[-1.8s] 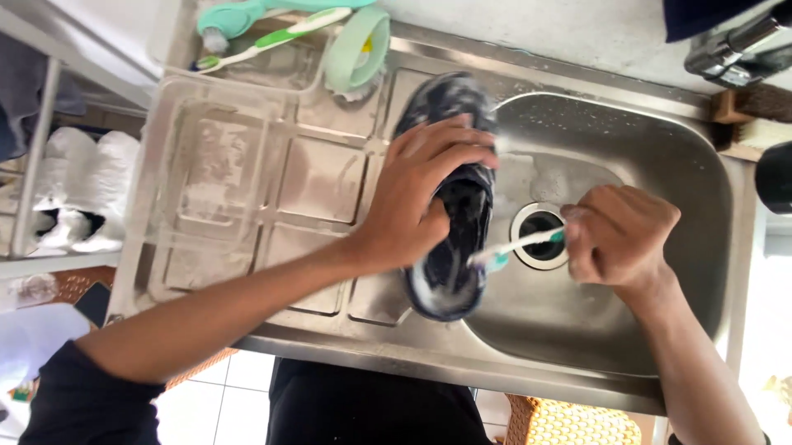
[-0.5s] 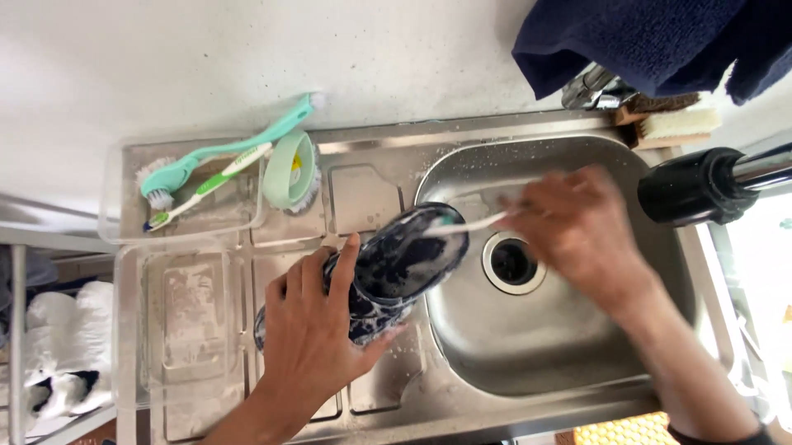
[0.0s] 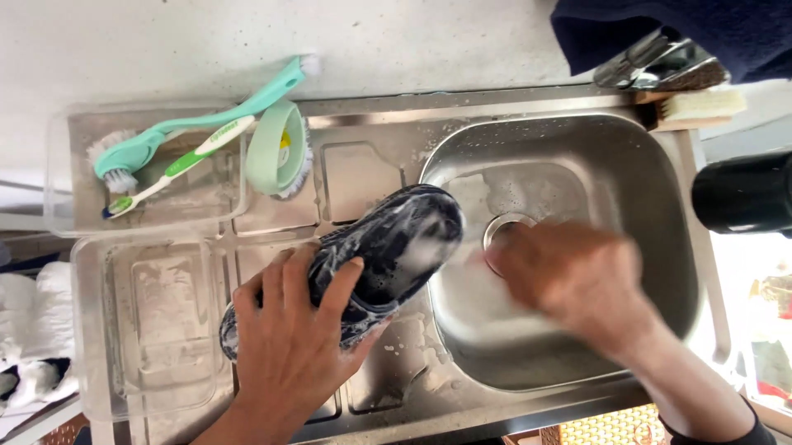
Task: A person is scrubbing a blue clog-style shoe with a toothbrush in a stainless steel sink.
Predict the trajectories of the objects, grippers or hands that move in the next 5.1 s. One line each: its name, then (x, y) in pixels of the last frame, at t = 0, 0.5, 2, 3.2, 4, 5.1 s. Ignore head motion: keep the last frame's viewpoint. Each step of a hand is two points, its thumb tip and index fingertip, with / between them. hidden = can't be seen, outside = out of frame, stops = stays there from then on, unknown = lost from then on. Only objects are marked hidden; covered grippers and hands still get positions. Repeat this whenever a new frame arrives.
dark blue clog shoe: (349, 272) (353, 274) (386, 298) (384, 293) (391, 286) (401, 287)
white and teal toothbrush: (480, 253) (484, 275) (521, 252) (513, 247) (482, 222) (500, 204)
left hand: (382, 327)/(355, 267) (380, 345)/(359, 258) (406, 353)/(374, 256) (409, 341)/(366, 249) (418, 333)/(367, 260) (420, 336)/(362, 265)
right hand: (485, 244)/(511, 254) (478, 281)/(510, 266) (521, 254)/(569, 277) (518, 250)/(560, 262) (481, 229)/(514, 207) (493, 206)/(534, 203)

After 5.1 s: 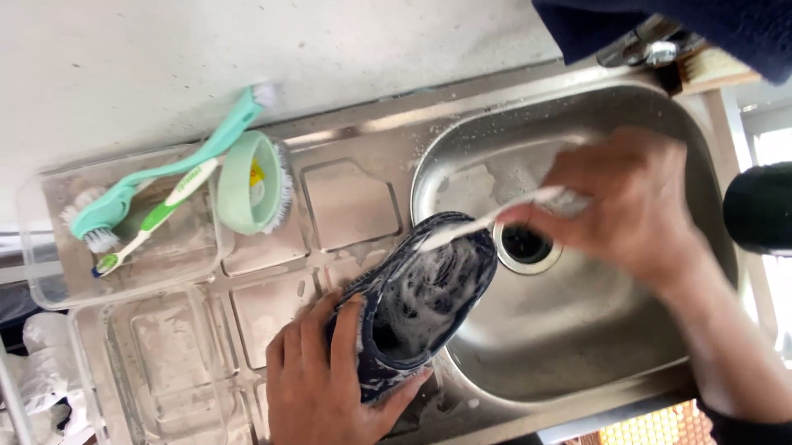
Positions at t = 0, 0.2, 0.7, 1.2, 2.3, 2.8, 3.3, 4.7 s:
dark blue clog shoe: (398, 315) (397, 314) (382, 317) (392, 324) (387, 314) (417, 344) (418, 341) (426, 336)
white and teal toothbrush: (497, 218) (488, 219) (466, 235) (494, 210) (469, 218) (477, 243) (484, 241) (570, 207)
left hand: (424, 366)/(355, 297) (425, 365)/(353, 301) (411, 375)/(364, 318) (427, 402)/(381, 346) (430, 406)/(381, 342) (399, 439)/(396, 310) (404, 437)/(396, 309) (427, 420)/(406, 330)
right hand: (488, 222)/(536, 211) (481, 226)/(522, 207) (470, 237)/(534, 230) (485, 222)/(552, 224) (471, 232)/(527, 224) (475, 254)/(494, 219) (486, 240)/(514, 203) (620, 109)/(614, 161)

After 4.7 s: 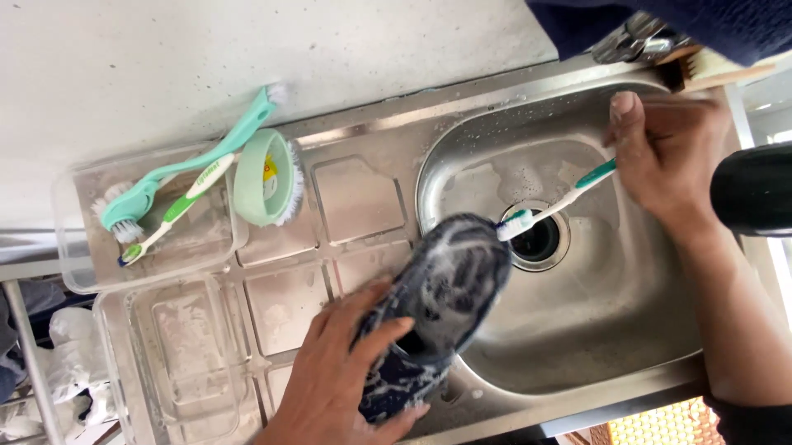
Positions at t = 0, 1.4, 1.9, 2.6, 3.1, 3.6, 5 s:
dark blue clog shoe: (427, 321) (393, 293) (384, 285) (379, 279) (384, 279) (401, 300) (402, 299)
white and teal toothbrush: (569, 198) (473, 238) (477, 277) (467, 290) (452, 319) (478, 320) (484, 200)
left hand: (428, 403)/(408, 314) (409, 361)/(369, 282) (370, 333)/(363, 272) (386, 335)/(357, 274) (393, 361)/(357, 273) (405, 392)/(372, 296) (415, 379)/(378, 294)
right hand: (615, 100)/(613, 153) (497, 260)/(507, 261) (478, 292)/(486, 278) (466, 307)/(474, 287) (456, 322)/(474, 297) (483, 320)/(492, 277) (482, 200)/(495, 215)

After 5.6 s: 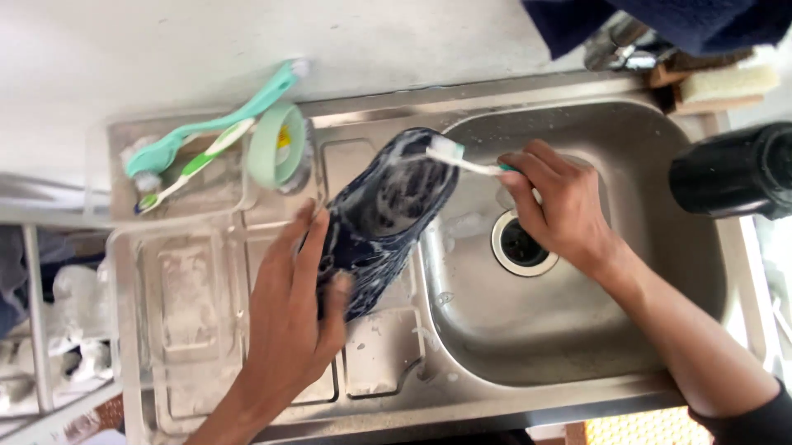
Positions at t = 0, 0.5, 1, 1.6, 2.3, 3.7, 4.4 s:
dark blue clog shoe: (381, 227) (370, 270) (360, 272) (352, 266) (328, 322) (326, 293) (340, 280)
white and teal toothbrush: (490, 169) (472, 233) (455, 311) (493, 248) (496, 294) (455, 220) (430, 262)
left hand: (344, 279)/(325, 216) (344, 291)/(357, 257) (342, 300)/(363, 245) (385, 397)/(364, 262) (406, 396)/(361, 323) (357, 340)/(322, 279) (366, 342)/(327, 261)
right hand: (501, 178)/(501, 170) (491, 243)/(481, 221) (477, 284)/(478, 267) (521, 280)/(518, 262) (497, 301)/(499, 281) (467, 265)/(491, 285) (436, 274)/(471, 286)

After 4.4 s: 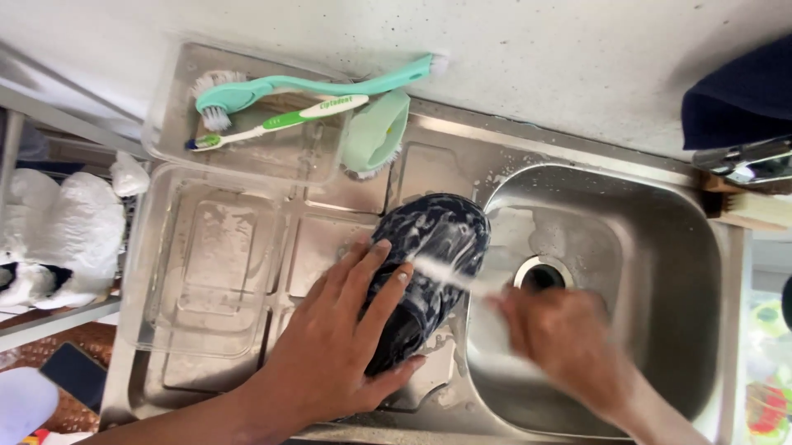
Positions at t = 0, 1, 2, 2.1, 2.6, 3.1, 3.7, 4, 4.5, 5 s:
dark blue clog shoe: (411, 287) (413, 300) (416, 299) (423, 296) (439, 285) (454, 276) (446, 275) stops
white and teal toothbrush: (483, 288) (494, 296) (490, 293) (502, 287) (504, 271) (490, 273) (487, 301) (484, 311) (492, 278) (510, 244)
left hand: (421, 357)/(406, 265) (422, 359)/(413, 271) (427, 357)/(414, 270) (429, 357)/(417, 273) (455, 322)/(461, 256) (484, 354)/(471, 240) (466, 313)/(467, 240) (465, 316)/(466, 236) (466, 309)/(466, 235) (460, 308)/(464, 242)
right hand: (491, 302)/(516, 322) (511, 306)/(529, 323) (510, 299)/(528, 323) (506, 300)/(520, 328) (525, 287)/(513, 254) (515, 297)/(506, 255) (498, 302)/(494, 290) (504, 302)/(490, 282) (510, 280)/(502, 256) (518, 256)/(519, 230)

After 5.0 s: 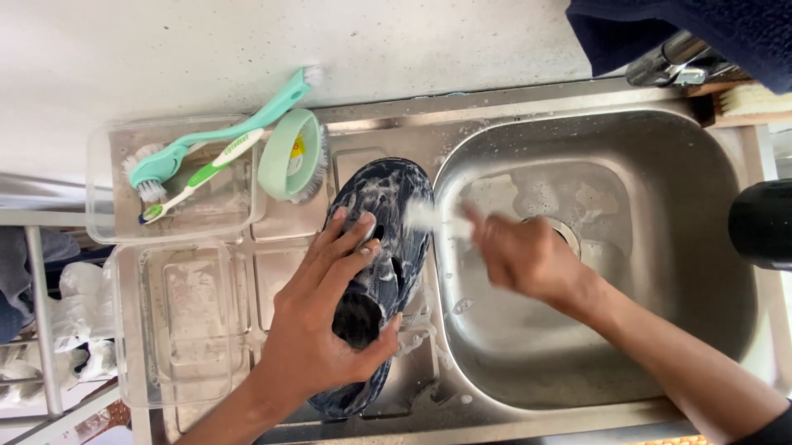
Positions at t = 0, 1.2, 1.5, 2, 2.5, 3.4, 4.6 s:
dark blue clog shoe: (371, 284) (377, 289) (374, 290) (385, 300) (389, 307) (395, 298) (400, 297)
white and teal toothbrush: (465, 227) (458, 263) (464, 223) (462, 274) (476, 255) (495, 266) (451, 273)
left hand: (398, 315)/(380, 249) (393, 322)/(382, 255) (393, 325)/(383, 255) (397, 346)/(393, 275) (400, 357)/(402, 291) (407, 355)/(404, 288) (399, 354)/(411, 302)
right hand: (481, 237)/(466, 212) (485, 237)/(458, 237) (486, 238)/(464, 214) (498, 242)/(464, 236) (505, 231)/(484, 219) (517, 249)/(491, 224) (466, 264)/(457, 236)

